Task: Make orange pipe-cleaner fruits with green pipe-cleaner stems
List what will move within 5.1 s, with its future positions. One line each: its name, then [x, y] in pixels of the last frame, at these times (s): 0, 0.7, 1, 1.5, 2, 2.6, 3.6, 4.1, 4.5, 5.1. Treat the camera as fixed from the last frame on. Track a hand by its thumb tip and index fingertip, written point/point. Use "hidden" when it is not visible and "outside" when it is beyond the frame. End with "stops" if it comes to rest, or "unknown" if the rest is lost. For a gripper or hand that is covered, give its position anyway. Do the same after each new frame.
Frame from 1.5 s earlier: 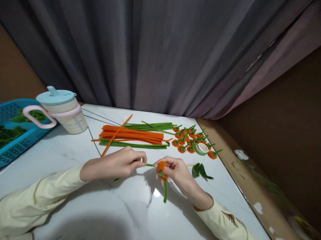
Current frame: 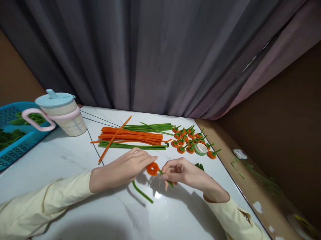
orange pipe-cleaner fruit with long green stem: [153, 169] [151, 176] [151, 175] [152, 172] [150, 171] [153, 168] [149, 170] stops
left hand: [145, 165]/[157, 161] [148, 172]/[149, 180] [149, 172]/[153, 174] [145, 169]/[151, 161] [147, 172]/[151, 172] [142, 174]/[149, 158] [145, 171]/[150, 166] [145, 170]/[150, 169] [145, 168]/[150, 169] [145, 167]/[149, 167]
right hand: [161, 178]/[164, 179] [158, 177]/[152, 179] [156, 177]/[155, 181] [155, 172]/[150, 170] [151, 173]/[149, 166] [158, 174]/[154, 171] [153, 175]/[153, 167] [152, 176]/[149, 170] [152, 174]/[149, 169] [153, 171]/[150, 167]

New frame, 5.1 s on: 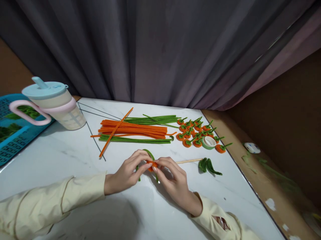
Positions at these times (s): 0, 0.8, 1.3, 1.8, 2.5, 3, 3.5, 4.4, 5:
left hand: [149, 164]/[154, 164] [150, 162]/[154, 160] [151, 161]/[156, 160] [149, 159]/[152, 157] [150, 160]/[153, 161] [149, 160]/[152, 156] [152, 156]/[153, 157] [151, 152]/[152, 151] [155, 158]/[153, 155]
right hand: [157, 168]/[154, 164] [161, 167]/[154, 162] [160, 164]/[155, 161] [157, 166]/[151, 159] [158, 165]/[150, 162] [158, 164]/[149, 158] [157, 165]/[149, 160] [159, 159]/[155, 159] [155, 168]/[150, 167]

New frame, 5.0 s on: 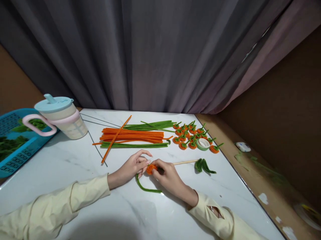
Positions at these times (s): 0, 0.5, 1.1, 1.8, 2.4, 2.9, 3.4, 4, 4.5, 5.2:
orange pipe-cleaner fruit with long green stem: [151, 169] [152, 171] [152, 171] [153, 174] [152, 175] [153, 175] [153, 175] [153, 176] [154, 173] [161, 138]
left hand: [153, 160]/[152, 158] [152, 160]/[149, 156] [153, 163]/[152, 163] [153, 166]/[152, 163] [154, 167]/[150, 170] [154, 168]/[150, 170] [156, 167]/[151, 171] [154, 167]/[150, 170] [153, 164]/[149, 170] [158, 132]/[158, 131]
right hand: [154, 170]/[149, 169] [153, 171]/[152, 169] [150, 171]/[152, 171] [152, 175]/[155, 169] [150, 174]/[154, 169] [151, 175]/[154, 169] [151, 175]/[154, 169] [151, 176]/[153, 170] [155, 174]/[156, 169] [169, 152]/[163, 136]

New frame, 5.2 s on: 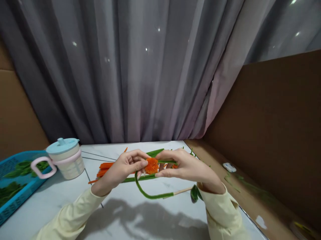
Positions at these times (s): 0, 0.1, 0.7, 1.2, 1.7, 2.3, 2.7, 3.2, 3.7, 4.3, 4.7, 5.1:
orange pipe-cleaner fruit with long green stem: [151, 166] [151, 166] [142, 173] [141, 169] [141, 166] [139, 164] [141, 165] [139, 168] [140, 156] [142, 159] [145, 164] [142, 165]
left hand: [149, 161]/[149, 161] [149, 162]/[148, 161] [148, 167]/[148, 169] [147, 163]/[144, 165] [145, 162]/[143, 162] [142, 160]/[139, 159] [144, 160]/[144, 160] [144, 162]/[144, 167] [144, 157]/[142, 157] [141, 159]/[146, 152] [143, 166]/[148, 170] [145, 166]/[150, 167]
right hand: [157, 176]/[153, 164] [157, 172]/[155, 167] [157, 172]/[151, 172] [164, 174]/[155, 182] [165, 173]/[155, 181] [163, 179]/[154, 182] [148, 164]/[147, 171] [144, 170]/[147, 180] [148, 168]/[145, 171] [154, 164]/[149, 172] [155, 162]/[152, 171] [151, 165]/[150, 171]

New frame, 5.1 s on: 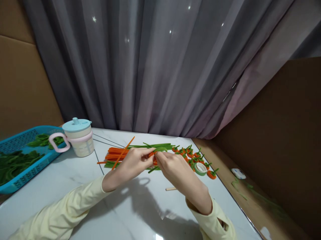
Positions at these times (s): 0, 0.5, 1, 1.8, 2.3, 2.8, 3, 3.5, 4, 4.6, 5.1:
orange pipe-cleaner fruit with long green stem: [152, 156] [156, 158] [155, 157] [146, 145] [150, 179] [154, 190] [151, 197] [151, 195] [152, 198] [148, 196] [148, 195]
left hand: [155, 157]/[160, 160] [155, 157]/[161, 149] [161, 159]/[157, 156] [153, 141]/[148, 143] [148, 173]/[149, 175] [148, 183]/[149, 187] [147, 186]/[148, 191] [147, 187]/[148, 190] [144, 189]/[146, 196] [145, 185]/[145, 190] [150, 195]/[152, 197]
right hand: [161, 157]/[159, 164] [163, 159]/[162, 164] [165, 160]/[168, 170] [148, 151]/[152, 157] [157, 180]/[162, 189] [154, 192]/[154, 198] [154, 191]/[153, 193] [153, 196]/[149, 195] [151, 197]/[149, 199] [152, 199]/[150, 193] [152, 195]/[154, 193]

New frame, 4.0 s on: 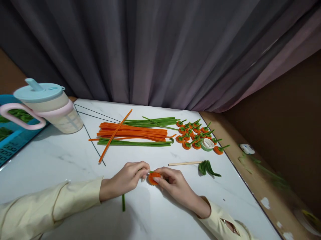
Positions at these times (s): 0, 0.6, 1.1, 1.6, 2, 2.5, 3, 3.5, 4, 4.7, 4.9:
orange pipe-cleaner fruit with long green stem: [154, 178] [150, 176] [150, 175] [150, 171] [150, 170] [150, 171] [151, 174] [149, 175] [149, 172] [150, 175] [150, 175]
left hand: [146, 169]/[148, 176] [147, 165]/[147, 170] [152, 175]/[155, 176] [151, 169]/[152, 170] [152, 167]/[152, 168] [150, 169]/[155, 168] [151, 173]/[154, 172] [150, 173]/[152, 175] [151, 171]/[152, 168] [151, 173]/[151, 171] [151, 174]/[151, 173]
right hand: [154, 178]/[151, 178] [155, 182]/[152, 173] [155, 176]/[156, 173] [158, 172]/[160, 173] [159, 174]/[161, 175] [155, 179]/[156, 174] [158, 177]/[156, 176] [156, 177]/[153, 179] [156, 177]/[153, 173] [158, 177]/[154, 176] [157, 176]/[155, 177]

